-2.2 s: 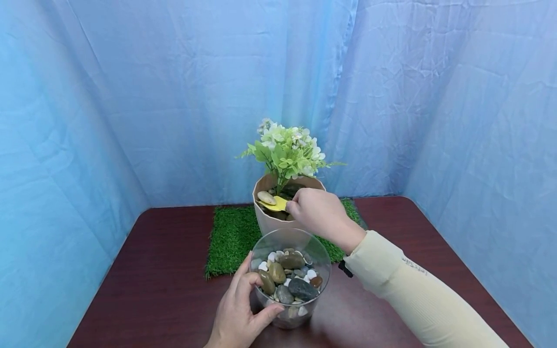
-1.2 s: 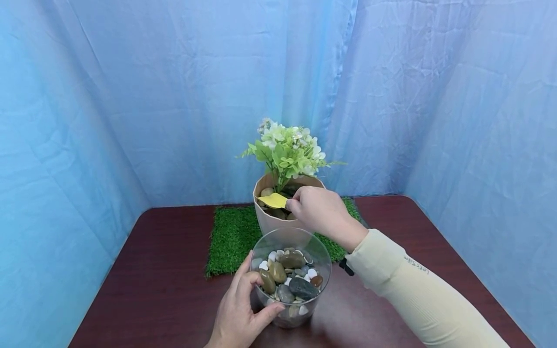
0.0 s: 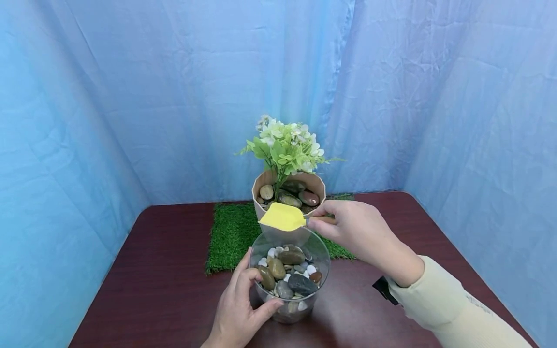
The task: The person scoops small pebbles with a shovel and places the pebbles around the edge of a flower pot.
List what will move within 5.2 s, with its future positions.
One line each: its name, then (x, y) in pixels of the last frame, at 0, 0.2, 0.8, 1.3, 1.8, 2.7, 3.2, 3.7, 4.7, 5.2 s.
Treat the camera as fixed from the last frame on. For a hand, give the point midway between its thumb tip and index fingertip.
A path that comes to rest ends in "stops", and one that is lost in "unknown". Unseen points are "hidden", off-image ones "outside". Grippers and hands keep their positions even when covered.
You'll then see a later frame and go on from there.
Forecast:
small yellow shovel: (285, 217) (290, 229) (302, 250) (308, 256) (309, 261) (303, 271) (292, 275) (287, 268) (285, 266) (285, 262)
dark gray oblong pebble: (302, 284) (302, 284) (302, 284) (302, 284) (300, 285) (286, 293) (281, 292) (274, 283) (271, 277) (270, 272)
right hand: (312, 222) (317, 232) (328, 240) (340, 237) (331, 244) (324, 250) (311, 257) (308, 253) (307, 250) (308, 248)

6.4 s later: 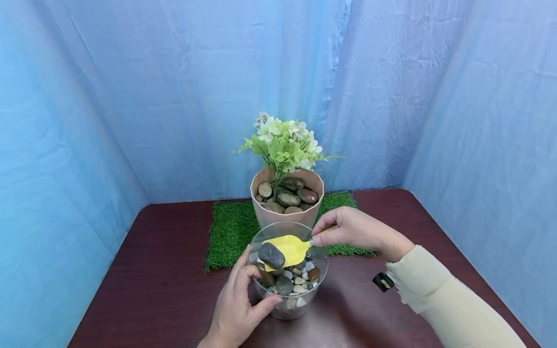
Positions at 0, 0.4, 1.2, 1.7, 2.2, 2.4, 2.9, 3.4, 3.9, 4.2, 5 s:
small yellow shovel: (289, 250) (290, 241) (295, 225) (298, 216) (306, 201) (308, 197) (307, 194) (305, 193) (305, 194) stops
dark gray oblong pebble: (272, 255) (271, 243) (275, 224) (279, 214) (288, 197) (292, 191) (292, 188) (291, 187) (292, 187) (294, 188) (290, 184)
right hand: (315, 240) (316, 235) (322, 223) (326, 219) (328, 205) (328, 201) (325, 197) (321, 196) stops

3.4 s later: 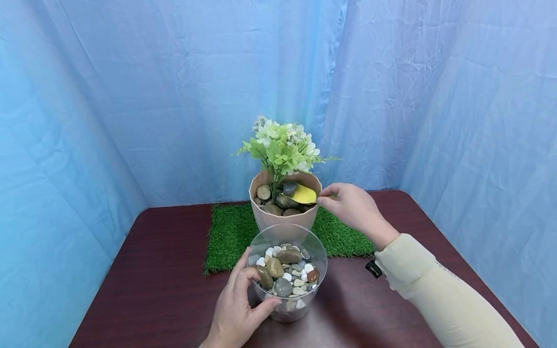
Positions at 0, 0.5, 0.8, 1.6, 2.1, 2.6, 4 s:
small yellow shovel: (304, 195) (304, 196) (304, 197) (300, 198) (301, 193) (300, 190) (296, 208)
right hand: (319, 198) (318, 198) (318, 200) (316, 200) (319, 197) (314, 194) (322, 214)

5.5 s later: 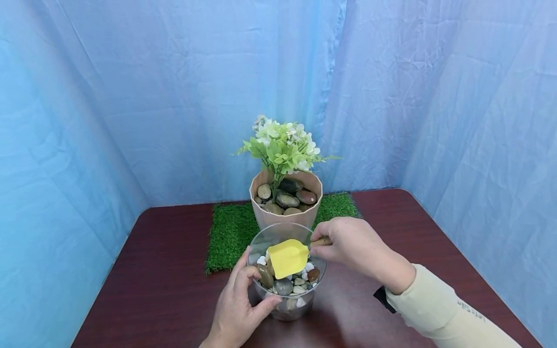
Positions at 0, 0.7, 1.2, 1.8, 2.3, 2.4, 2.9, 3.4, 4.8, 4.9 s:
small yellow shovel: (290, 258) (285, 264) (285, 265) (282, 266) (282, 267) (281, 267) (280, 267) (279, 267) (277, 262) (277, 262)
olive-brown oval pebble: (265, 276) (265, 276) (264, 275) (262, 274) (261, 272) (260, 272) (261, 272) (260, 271) (259, 266) (259, 265)
right hand: (314, 248) (310, 251) (308, 253) (305, 255) (304, 256) (303, 257) (301, 257) stops

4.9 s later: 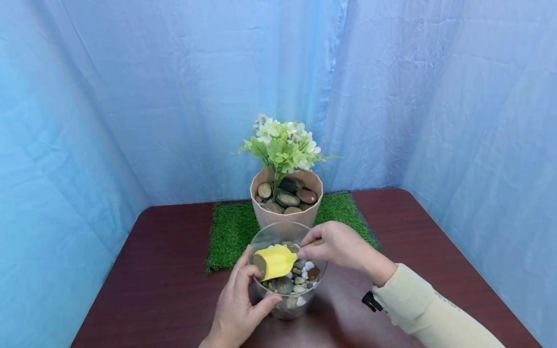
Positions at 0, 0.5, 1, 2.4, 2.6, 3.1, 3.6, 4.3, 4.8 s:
small yellow shovel: (278, 261) (280, 255) (285, 243) (321, 192) (327, 190) stops
olive-brown oval pebble: (259, 264) (262, 258) (266, 246) (304, 192) (310, 190) (316, 189) (317, 190) (312, 187) (312, 187)
right hand: (301, 252) (304, 246) (311, 236) (345, 191) (350, 189) (355, 188) stops

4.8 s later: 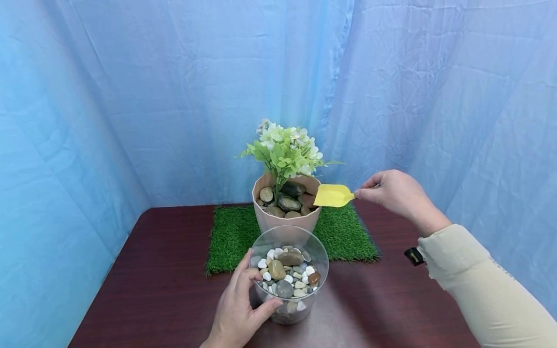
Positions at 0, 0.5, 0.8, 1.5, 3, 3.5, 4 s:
small yellow shovel: (333, 195) (329, 198) (324, 206) (313, 237) (308, 248) (309, 248) (306, 254)
right hand: (358, 193) (355, 196) (351, 204) (340, 233) (336, 243) (339, 243) (336, 249)

